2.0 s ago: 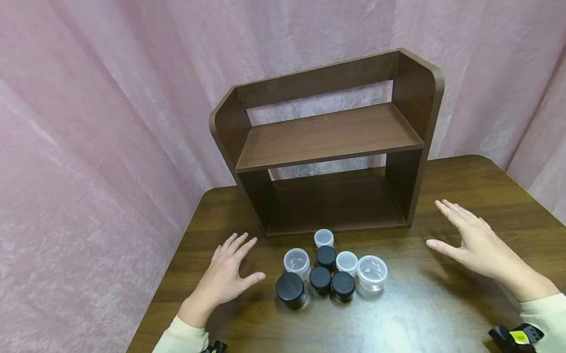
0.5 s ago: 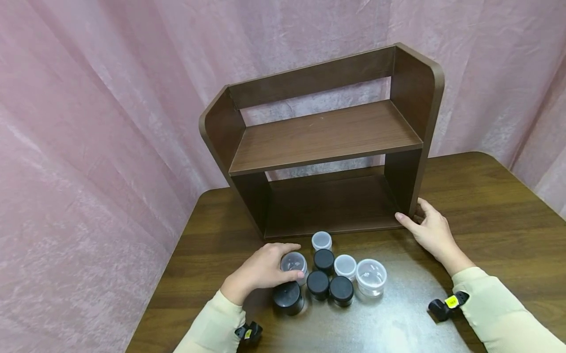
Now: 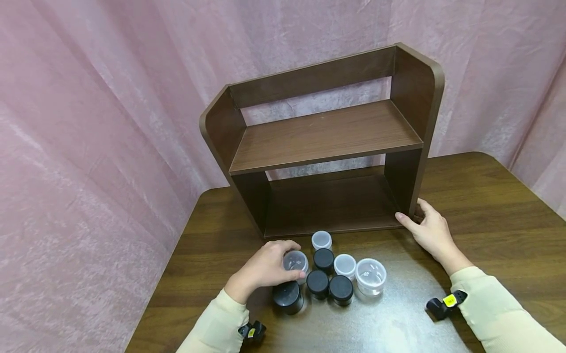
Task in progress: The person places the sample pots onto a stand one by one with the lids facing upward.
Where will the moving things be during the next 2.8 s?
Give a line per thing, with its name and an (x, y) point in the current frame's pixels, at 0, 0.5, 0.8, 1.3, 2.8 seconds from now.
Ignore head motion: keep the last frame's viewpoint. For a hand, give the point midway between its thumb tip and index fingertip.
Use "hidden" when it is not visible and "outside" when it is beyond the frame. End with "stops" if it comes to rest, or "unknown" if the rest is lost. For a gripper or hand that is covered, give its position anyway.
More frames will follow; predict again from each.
large clear plastic sample pot: (296, 265) (296, 263) (295, 259) (294, 250) (327, 206)
left hand: (300, 260) (298, 259) (297, 255) (296, 247) (329, 201)

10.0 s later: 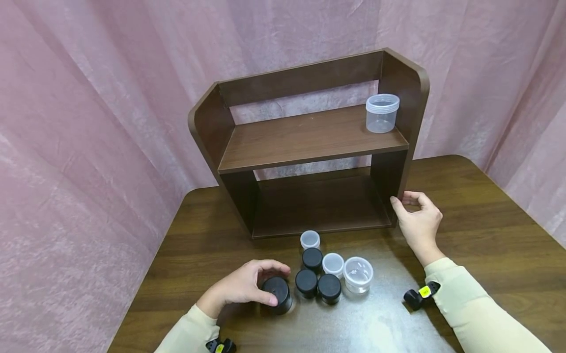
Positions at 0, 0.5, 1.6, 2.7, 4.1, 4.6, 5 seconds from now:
large black plastic sample pot: (278, 294) (277, 294) (277, 297) (276, 295) (284, 263) (296, 244) (306, 232)
left hand: (281, 283) (275, 289) (274, 293) (274, 291) (279, 259) (291, 241) (301, 228)

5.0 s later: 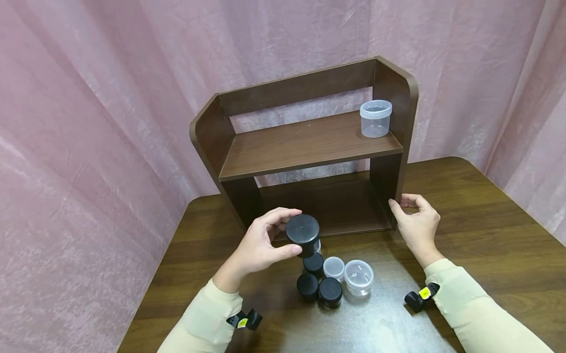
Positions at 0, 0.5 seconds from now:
large black plastic sample pot: (303, 234) (322, 207)
left hand: (299, 231) (316, 203)

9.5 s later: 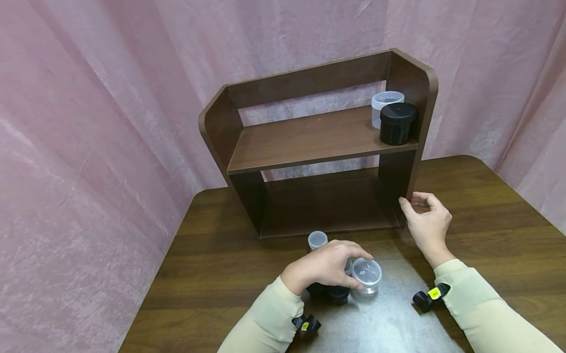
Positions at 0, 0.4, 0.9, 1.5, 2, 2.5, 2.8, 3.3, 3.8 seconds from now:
large clear plastic sample pot: (366, 276) (366, 276) (367, 276) (370, 274) (370, 265) (366, 257) (364, 253) (362, 244) (356, 235)
left hand: (364, 273) (364, 275) (364, 275) (366, 273) (366, 263) (363, 255) (360, 251) (357, 241) (351, 230)

